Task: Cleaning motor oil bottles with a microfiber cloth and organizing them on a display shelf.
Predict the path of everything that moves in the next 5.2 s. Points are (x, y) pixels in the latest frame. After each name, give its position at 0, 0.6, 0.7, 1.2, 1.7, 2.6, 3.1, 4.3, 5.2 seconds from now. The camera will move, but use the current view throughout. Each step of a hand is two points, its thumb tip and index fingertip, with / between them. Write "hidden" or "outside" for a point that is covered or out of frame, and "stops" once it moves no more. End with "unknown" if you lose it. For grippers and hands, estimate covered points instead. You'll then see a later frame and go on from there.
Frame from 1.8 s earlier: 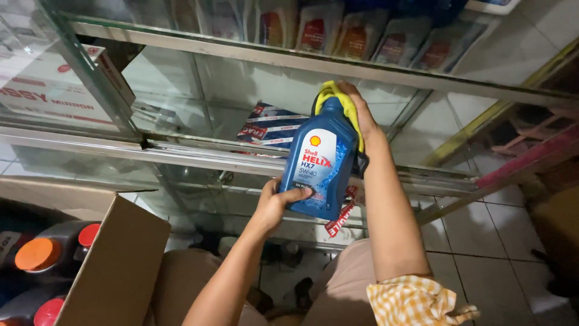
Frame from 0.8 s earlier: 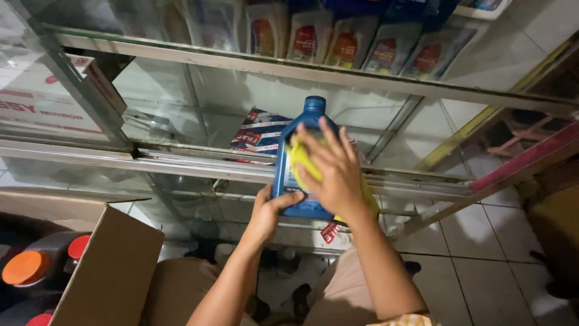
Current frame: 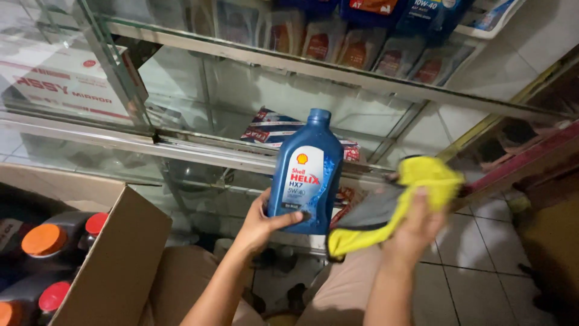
blue Shell Helix HX7 oil bottle: (308, 177) (293, 167) (299, 170) (312, 169) (307, 176) (290, 190) (281, 182) (319, 148) (309, 171)
yellow and grey microfiber cloth: (403, 204) (308, 181) (294, 205) (304, 202) (347, 207) (352, 193) (311, 242) (368, 196) (345, 150)
left hand: (304, 220)/(295, 195) (299, 237)/(282, 203) (291, 236)/(277, 198) (304, 241)/(292, 193) (303, 242)/(291, 190) (281, 184)/(284, 190) (248, 174)/(271, 175) (311, 225)/(281, 140) (296, 234)/(278, 149)
right hand: (414, 187)/(429, 175) (279, 214)/(303, 167) (279, 226)/(287, 195) (288, 221)/(305, 185) (346, 201)/(340, 190) (320, 204)/(342, 198) (307, 240)/(323, 225) (339, 212)/(356, 183) (325, 156)/(340, 134)

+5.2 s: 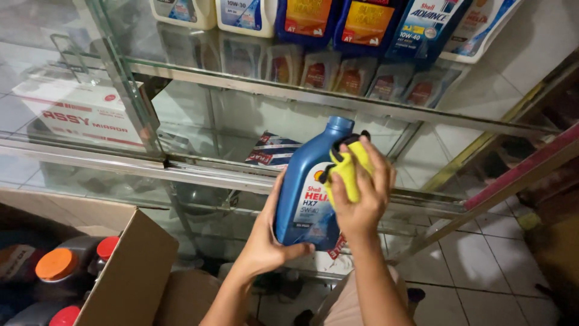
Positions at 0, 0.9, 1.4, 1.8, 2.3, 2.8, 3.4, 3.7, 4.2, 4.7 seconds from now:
blue Shell Helix HX7 oil bottle: (315, 190) (312, 203) (320, 219) (304, 186) (315, 192) (322, 185) (308, 201) (302, 190) (299, 187) (302, 182)
yellow and grey microfiber cloth: (348, 170) (338, 150) (373, 187) (346, 237) (354, 242) (371, 232) (373, 225) (364, 215) (340, 241) (361, 214)
left hand: (304, 251)/(286, 170) (298, 255)/(290, 181) (303, 271)/(298, 198) (296, 243)/(281, 183) (309, 243)/(289, 187) (326, 236)/(282, 191) (304, 209)/(298, 200) (302, 198)/(301, 198) (300, 204)/(302, 199) (318, 197)/(295, 190)
right hand: (329, 176)/(342, 155) (316, 156)/(332, 142) (367, 188)/(365, 178) (336, 246)/(339, 227) (341, 247)/(356, 219) (344, 239)/(363, 219) (351, 228)/(362, 213) (338, 220)/(355, 214) (321, 241)/(347, 224) (349, 196)/(358, 191)

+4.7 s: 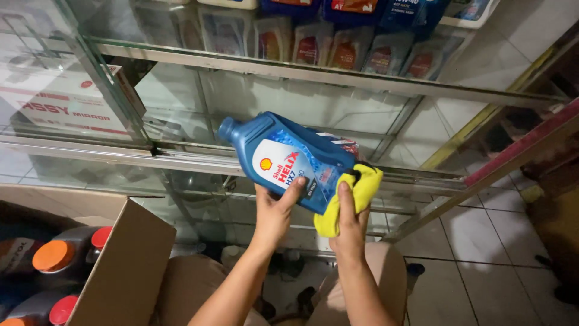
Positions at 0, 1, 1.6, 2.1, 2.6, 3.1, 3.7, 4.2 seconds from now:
blue Shell Helix HX7 oil bottle: (289, 165) (311, 169) (309, 143) (302, 143) (297, 147) (302, 143) (304, 147) (299, 152)
yellow and grey microfiber cloth: (351, 197) (354, 207) (363, 191) (358, 138) (328, 132) (324, 134) (351, 120) (370, 155)
left hand: (306, 180)/(282, 173) (269, 183)/(260, 159) (301, 194)/(277, 159) (290, 173)/(280, 137) (286, 176)/(275, 129) (298, 194)/(265, 116) (291, 184)/(267, 129) (246, 141)/(263, 119)
right hand: (338, 178)/(349, 172) (335, 215)/(346, 181) (342, 191)/(358, 179) (332, 141)/(373, 114) (322, 118)/(330, 128) (317, 129)/(328, 131) (346, 109)/(357, 115) (347, 177)/(360, 149)

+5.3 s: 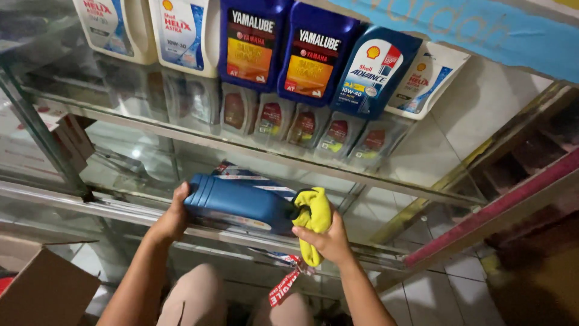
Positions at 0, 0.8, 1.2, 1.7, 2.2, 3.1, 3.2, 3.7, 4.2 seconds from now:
yellow and grey microfiber cloth: (312, 220) (316, 218) (310, 206) (279, 202) (233, 200) (281, 192) (279, 190) (249, 211) (297, 197)
left hand: (180, 180)/(200, 184) (221, 237)/(220, 187) (222, 232)/(202, 159) (224, 232)/(209, 169) (220, 230)/(207, 170) (221, 233)/(205, 172) (221, 232)/(204, 172) stops
right hand: (292, 232)/(305, 203) (303, 205)/(314, 205) (292, 200)/(317, 193) (266, 195)/(290, 186) (201, 217)/(206, 195) (271, 179)/(289, 181) (269, 176)/(288, 181) (226, 217)/(235, 198) (286, 182)/(304, 188)

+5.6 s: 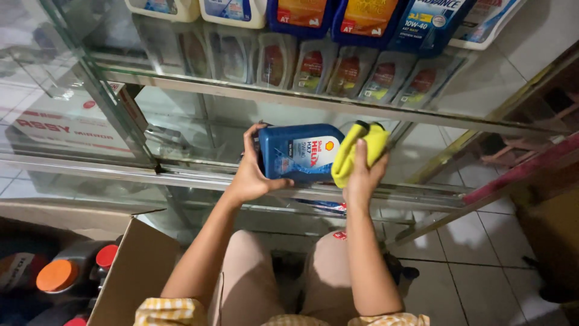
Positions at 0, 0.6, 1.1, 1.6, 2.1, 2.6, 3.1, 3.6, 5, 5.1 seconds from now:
blue Shell Helix HX7 oil bottle: (306, 154) (334, 156) (312, 154) (311, 153) (314, 166) (317, 171) (314, 172) (314, 173) (307, 165) (308, 163)
yellow and grey microfiber cloth: (358, 152) (371, 170) (345, 147) (300, 205) (317, 201) (321, 181) (327, 164) (346, 132) (323, 173) (307, 181)
left hand: (290, 185)/(261, 126) (313, 186)/(290, 164) (300, 138)/(295, 140) (302, 136)/(294, 140) (299, 154)/(292, 129) (304, 166)/(299, 132) (309, 171)/(299, 133) (309, 166)/(301, 135) (291, 154)/(286, 129) (290, 152)/(286, 129)
right hand: (358, 139)/(373, 140) (354, 161)/(369, 164) (323, 149)/(362, 132) (287, 205)/(289, 196) (317, 198)/(323, 182) (317, 178)/(325, 170) (326, 163)/(331, 150) (327, 134)/(340, 126) (309, 180)/(338, 153) (290, 193)/(313, 161)

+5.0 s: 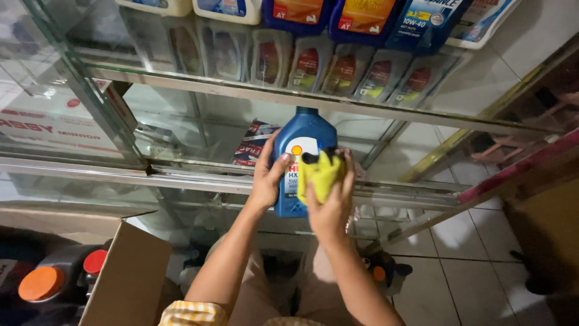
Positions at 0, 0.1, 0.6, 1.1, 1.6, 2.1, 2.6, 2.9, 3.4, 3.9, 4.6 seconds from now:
blue Shell Helix HX7 oil bottle: (304, 166) (305, 163) (304, 169) (308, 159) (310, 161) (311, 166) (310, 164) (310, 172) (312, 177) (307, 167) (294, 179)
yellow and grey microfiber cloth: (320, 174) (304, 181) (313, 145) (328, 209) (309, 205) (328, 179) (306, 197) (341, 143) (343, 111) (336, 179) (340, 159)
left hand: (288, 154)/(282, 128) (286, 153)/(282, 129) (290, 155)/(284, 131) (298, 141)/(293, 130) (302, 141)/(295, 131) (298, 151)/(293, 131) (292, 154)/(290, 131) (300, 160)/(295, 134) (305, 166)/(302, 137) (292, 151)/(290, 132) (276, 174)/(277, 136)
right hand: (306, 180)/(335, 153) (286, 194)/(310, 161) (306, 151)/(326, 123) (317, 216)/(315, 200) (288, 215)/(280, 210) (318, 172)/(348, 142) (290, 213)/(305, 201) (330, 148)/(355, 134) (325, 119)/(334, 112) (318, 184)/(339, 175) (334, 176)/(343, 130)

